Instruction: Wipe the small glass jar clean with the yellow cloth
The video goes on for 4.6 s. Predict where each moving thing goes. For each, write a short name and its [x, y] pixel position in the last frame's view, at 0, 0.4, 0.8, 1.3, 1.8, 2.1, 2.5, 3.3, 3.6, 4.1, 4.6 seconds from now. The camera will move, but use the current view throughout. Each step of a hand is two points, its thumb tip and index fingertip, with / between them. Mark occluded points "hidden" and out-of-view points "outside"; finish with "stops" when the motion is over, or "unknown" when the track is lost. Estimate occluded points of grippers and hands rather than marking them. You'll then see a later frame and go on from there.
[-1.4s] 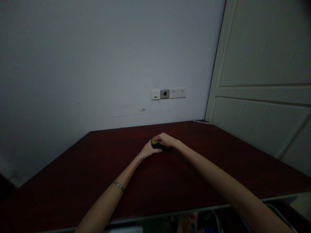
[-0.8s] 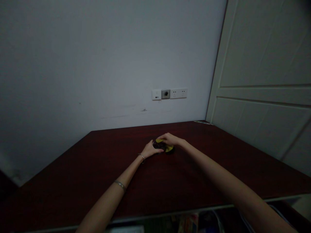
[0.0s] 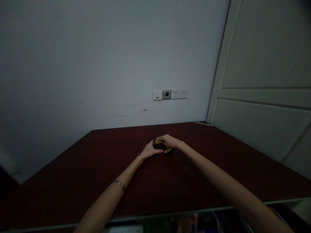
yellow cloth: [164, 146] [164, 145] [168, 148] [167, 148] [167, 150] [167, 149] [166, 151] [166, 152] [167, 151] [167, 149] [165, 155]
right hand: [160, 143]/[156, 144] [159, 142]/[154, 141] [164, 143]/[159, 143] [165, 145]/[159, 144] [169, 148]/[163, 146] [166, 143]/[160, 142] [168, 150]/[163, 146] [168, 149]/[164, 147] [168, 145]/[163, 144] [167, 145]/[160, 143] [165, 150]/[164, 150]

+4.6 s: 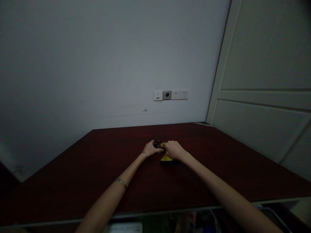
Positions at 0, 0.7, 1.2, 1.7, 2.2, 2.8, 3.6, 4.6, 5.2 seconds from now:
yellow cloth: [166, 154] [170, 142] [162, 145] [150, 135] [153, 139] [154, 142] [155, 146] [158, 146] [160, 147]
left hand: [163, 151]/[157, 143] [164, 150]/[153, 137] [159, 140]/[161, 134] [150, 132]/[149, 127] [149, 142]/[154, 137] [153, 144]/[157, 142] [157, 150]/[160, 147] [156, 149]/[161, 148] [159, 148]/[162, 149]
right hand: [166, 150]/[165, 149] [171, 137]/[169, 134] [167, 137]/[166, 135] [164, 143]/[167, 135] [158, 152]/[161, 139] stops

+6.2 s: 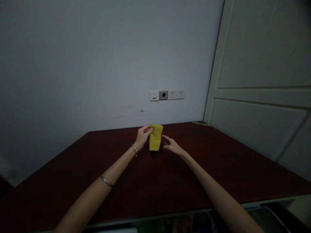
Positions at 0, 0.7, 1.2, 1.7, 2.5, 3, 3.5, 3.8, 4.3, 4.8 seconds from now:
yellow cloth: [155, 137] [166, 138] [153, 141] [161, 142] [158, 146] [158, 145] [159, 145] [158, 147] [158, 142] [158, 148]
left hand: [154, 129]/[155, 127] [156, 146]/[149, 135] [158, 153]/[152, 138] unknown
right hand: [161, 147]/[159, 135] [167, 136]/[166, 130] [158, 141]/[149, 139] [164, 142]/[153, 141] [165, 155]/[155, 143] [163, 152]/[155, 144] [166, 154]/[157, 141] [165, 159]/[156, 145] [165, 151]/[156, 139] [165, 161]/[157, 146]

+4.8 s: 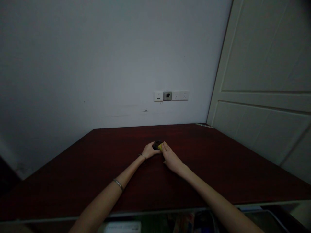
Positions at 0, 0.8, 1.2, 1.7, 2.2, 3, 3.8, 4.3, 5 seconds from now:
yellow cloth: [161, 147] [172, 136] [165, 139] [161, 130] [159, 140] [155, 141] [151, 145] [156, 139] [162, 139]
left hand: [161, 152]/[159, 145] [160, 150]/[154, 134] [163, 137]/[160, 131] [157, 131]/[164, 127] [156, 142]/[163, 140] [153, 144]/[158, 142] [153, 142]/[157, 141] [155, 134]/[157, 131] [160, 156]/[152, 136]
right hand: [168, 160]/[160, 145] [173, 135]/[173, 133] [167, 139]/[167, 134] [161, 146]/[166, 134] [158, 151]/[167, 138] [157, 151]/[164, 138] [157, 152]/[164, 138] [161, 141]/[161, 132] [164, 138]/[159, 135]

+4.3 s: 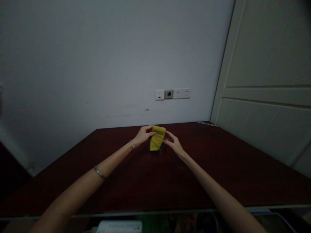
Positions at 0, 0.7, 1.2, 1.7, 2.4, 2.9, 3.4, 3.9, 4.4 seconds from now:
yellow cloth: [157, 138] [164, 138] [157, 142] [163, 141] [158, 145] [156, 141] [164, 142] [163, 146] [166, 147]
left hand: [156, 133]/[158, 130] [161, 155]/[153, 136] [163, 151]/[152, 137] [163, 151]/[152, 137] [161, 151]/[153, 137] [163, 151]/[155, 139] [163, 151]/[152, 137] [161, 151]/[153, 137] [159, 148]/[154, 135]
right hand: [163, 140]/[162, 131] [165, 138]/[160, 134] [161, 142]/[154, 141] [168, 145]/[163, 144] [162, 147]/[159, 146] [160, 142]/[154, 141] [169, 145]/[164, 142] [165, 153]/[163, 153] [167, 143]/[163, 137]

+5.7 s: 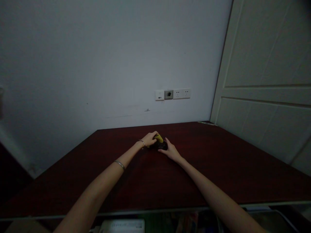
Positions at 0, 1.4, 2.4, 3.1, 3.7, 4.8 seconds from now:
yellow cloth: [157, 138] [158, 145] [170, 135] [160, 139] [162, 145] [164, 142]
left hand: [155, 140]/[160, 136] [160, 143]/[161, 144] [158, 147]/[151, 135] [163, 150]/[154, 137] stops
right hand: [159, 150]/[165, 137] [160, 151]/[163, 137] [169, 131]/[168, 126] [164, 139]/[157, 138] [170, 149]/[162, 146] [171, 147]/[163, 144]

